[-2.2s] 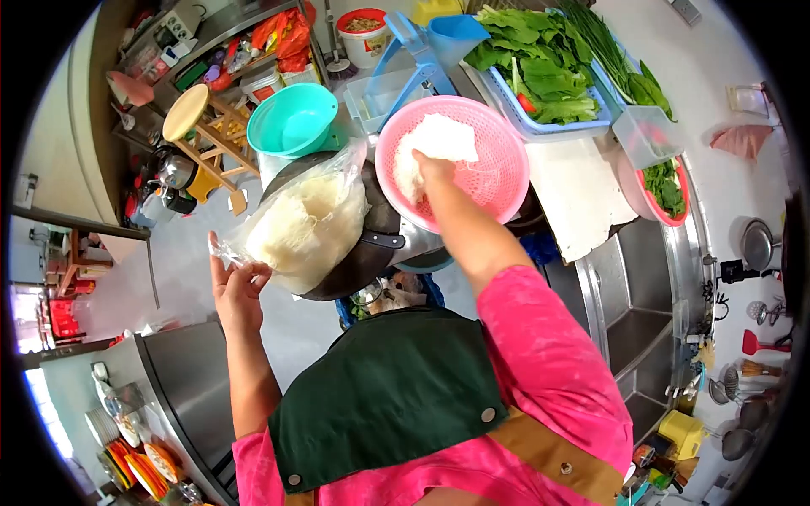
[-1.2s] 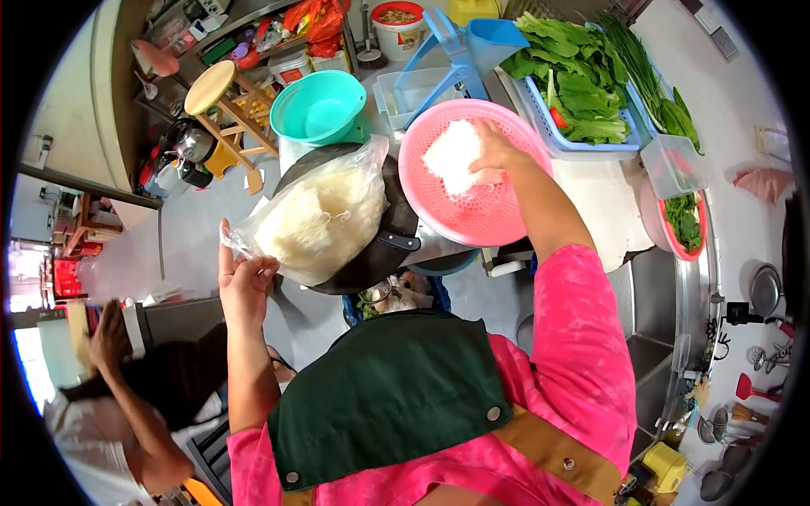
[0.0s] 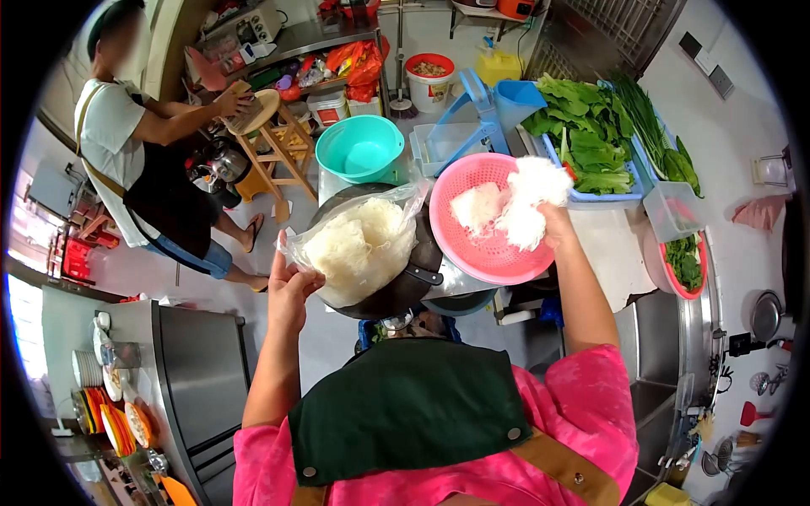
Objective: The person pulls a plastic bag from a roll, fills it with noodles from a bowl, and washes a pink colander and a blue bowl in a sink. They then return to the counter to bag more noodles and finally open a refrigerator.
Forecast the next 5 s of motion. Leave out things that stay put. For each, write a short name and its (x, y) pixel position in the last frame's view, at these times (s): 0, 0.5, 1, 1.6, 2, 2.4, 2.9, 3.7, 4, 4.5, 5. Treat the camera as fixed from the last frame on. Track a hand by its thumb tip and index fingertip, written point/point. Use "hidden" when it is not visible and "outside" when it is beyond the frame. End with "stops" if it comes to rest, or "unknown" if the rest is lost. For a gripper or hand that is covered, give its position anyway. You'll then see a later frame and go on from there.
large clump of white noodles: (533, 199) (398, 139) (378, 217) hidden hidden hidden hidden hidden hidden hidden hidden
small clump of white noodles: (477, 207) (477, 207) (477, 207) (477, 207) (477, 207) (477, 207) (472, 211) (500, 172) (365, 190) hidden hidden
left hand: (310, 273)/(285, 237) (312, 275)/(286, 238) (312, 277)/(282, 235) (326, 290)/(296, 244) (319, 286)/(289, 244) (316, 274)/(285, 236) (316, 277)/(285, 243) (320, 278)/(293, 237) stops
right hand: (532, 204)/(528, 187) (389, 167)/(397, 132) (403, 232)/(398, 214) (345, 207)/(346, 204) (356, 212)/(352, 208) (377, 231)/(358, 223) (488, 229)/(467, 189) (501, 182)/(499, 157) (381, 209)/(370, 175) (452, 198)/(450, 178) (497, 201)/(502, 191)

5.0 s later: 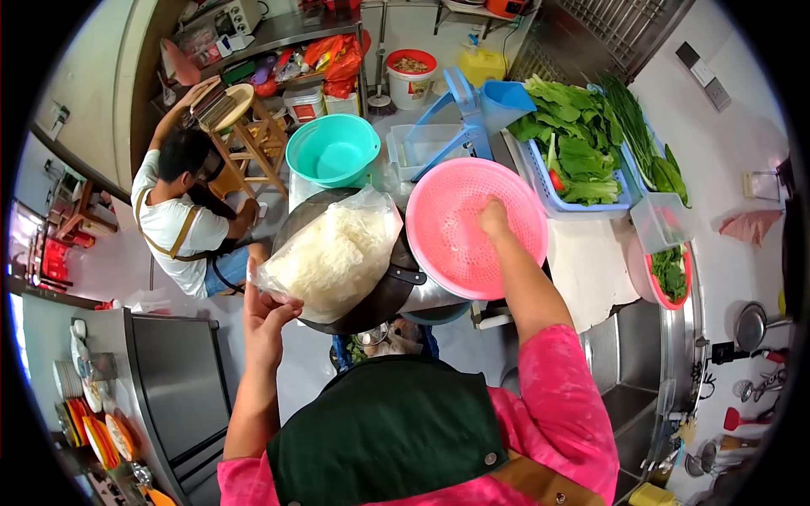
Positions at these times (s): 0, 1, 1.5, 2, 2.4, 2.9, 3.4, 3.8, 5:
clear plastic bag of noodles: (332, 258) (334, 252) (335, 254) (333, 262) (317, 277) (306, 278) (278, 294) (298, 283) (269, 371)
left hand: (289, 308)/(253, 261) (283, 298)/(254, 259) (286, 301)/(255, 261) (293, 306)/(262, 262) (303, 318)/(279, 271) (305, 327)/(281, 279) (294, 317)/(265, 270) (297, 317)/(268, 271) (285, 235)/(285, 235)
right hand: (478, 209)/(483, 198) (467, 261)/(465, 252) (461, 269)/(444, 253) (454, 250)/(454, 250) (345, 231)/(336, 225) (337, 203)/(342, 199) (341, 230)/(328, 230) (370, 208)/(378, 203) (499, 210)/(503, 206)

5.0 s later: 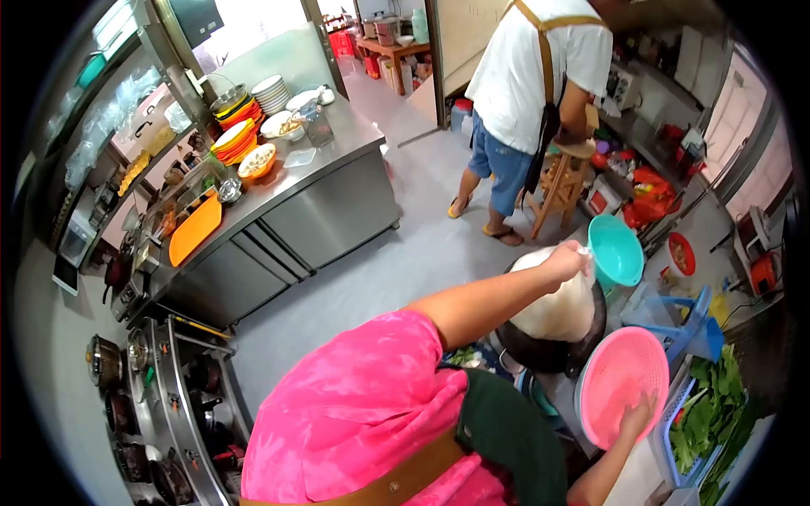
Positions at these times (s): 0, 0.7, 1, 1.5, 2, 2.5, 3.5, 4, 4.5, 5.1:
clear plastic bag of noodles: (553, 299) (273, 172) (252, 149) (323, 67) (327, 85) (323, 96) (320, 96) hidden hidden hidden
pink plastic colander: (624, 386) (624, 386) (624, 386) (624, 386) (624, 386) (624, 386) (624, 386) (626, 392) (617, 446) hidden
light blue plastic basin: (580, 398) (580, 398) (580, 398) (580, 398) (580, 398) (580, 398) (580, 398) (594, 398) (578, 461) outside
left hand: (590, 262)/(590, 262) (384, 169)/(383, 163) (337, 124)/(333, 128) (340, 52)/(337, 54) (322, 73)/(318, 77) (312, 87)/(308, 86) (418, 236)/(431, 243) (607, 378)/(599, 376) (589, 408)/(594, 406) unknown
right hand: (640, 395)/(644, 396) (546, 330)/(558, 326) (439, 248)/(440, 243) (435, 199)/(436, 193) (427, 158)/(426, 156) (420, 156)/(418, 153) (391, 359)/(401, 355) (299, 493)/(305, 497) outside outside

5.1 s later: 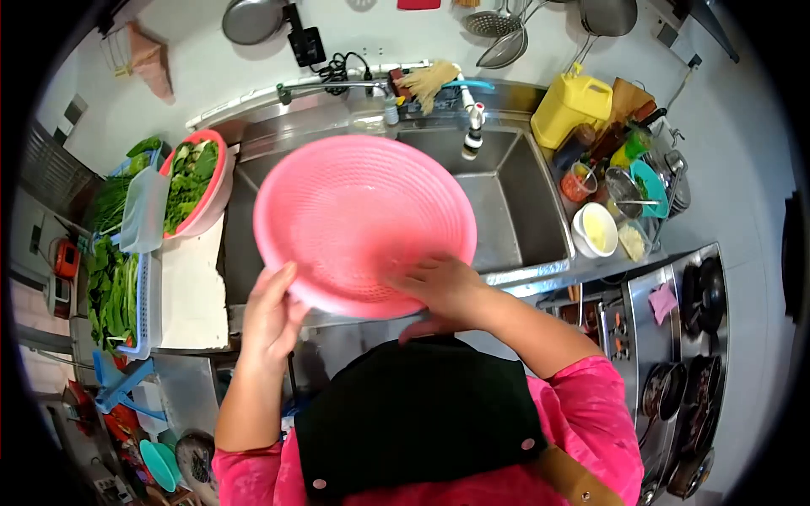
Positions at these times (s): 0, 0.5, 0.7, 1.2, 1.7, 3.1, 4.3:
pink plastic colander: (364, 225) (479, 176) (469, 195) (515, 180) (498, 190) (449, 177) (515, 212)
light blue plastic basin: (354, 301) (468, 146) (466, 142) (448, 116) (361, 149) (330, 175) (205, 270)
left hand: (286, 266)/(293, 258) (468, 190)/(458, 195) (470, 198)/(463, 201) (430, 216)/(421, 212) (327, 230)/(314, 228) (303, 236)/(294, 237) (185, 329)/(186, 328)
right hand: (414, 315)/(408, 281) (491, 234)/(481, 229) (497, 247)/(492, 236) (483, 121)/(501, 99) (499, 153)/(511, 135) (473, 172)/(466, 171) (570, 210)/(551, 208)

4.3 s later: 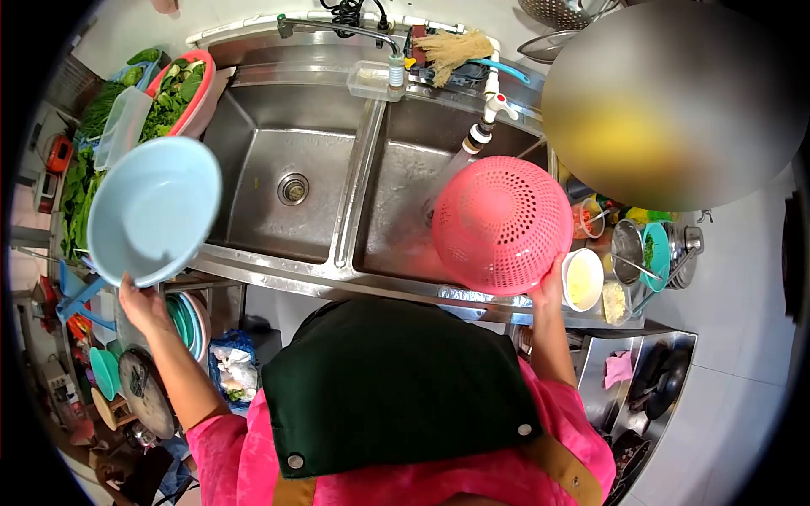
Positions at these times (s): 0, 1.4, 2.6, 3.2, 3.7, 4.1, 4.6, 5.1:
pink plastic colander: (502, 225) (442, 211) (260, 199) (209, 229) (218, 229) (214, 228) (199, 237) (197, 251)
light blue plastic basin: (154, 211) (136, 229) stops
left hand: (126, 271)/(129, 268) (421, 210)/(425, 207) (199, 226)/(203, 209) (174, 254)/(178, 243) (169, 263)/(167, 247) (163, 263)/(163, 249) (167, 273)/(168, 261) (161, 290)/(160, 274)
right hand: (560, 252)/(541, 239) (467, 277)/(472, 278) unknown

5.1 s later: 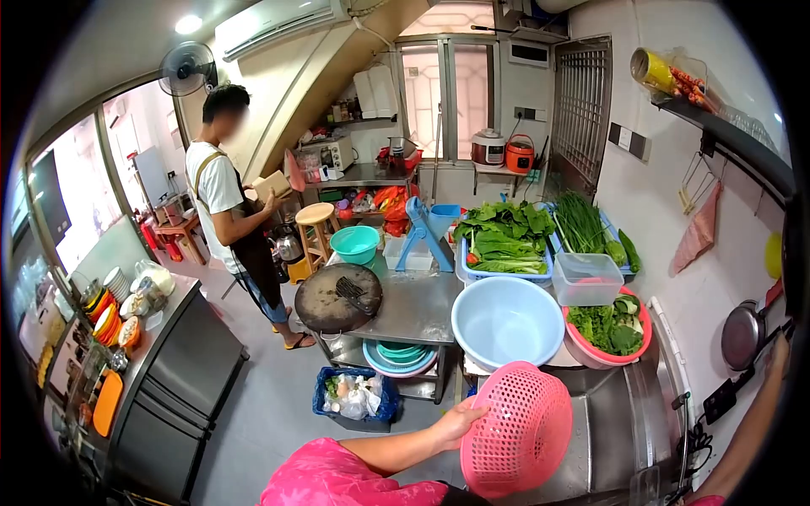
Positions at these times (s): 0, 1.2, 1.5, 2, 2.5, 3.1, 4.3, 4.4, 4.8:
pink plastic colander: (516, 430) (480, 346) (586, 504) outside outside outside outside outside outside
left hand: (488, 406)/(499, 401) (426, 330)/(440, 322) (579, 466)/(593, 459) outside outside outside outside outside outside
right hand: (781, 329)/(777, 337) outside/(686, 500) outside outside outside outside outside outside outside

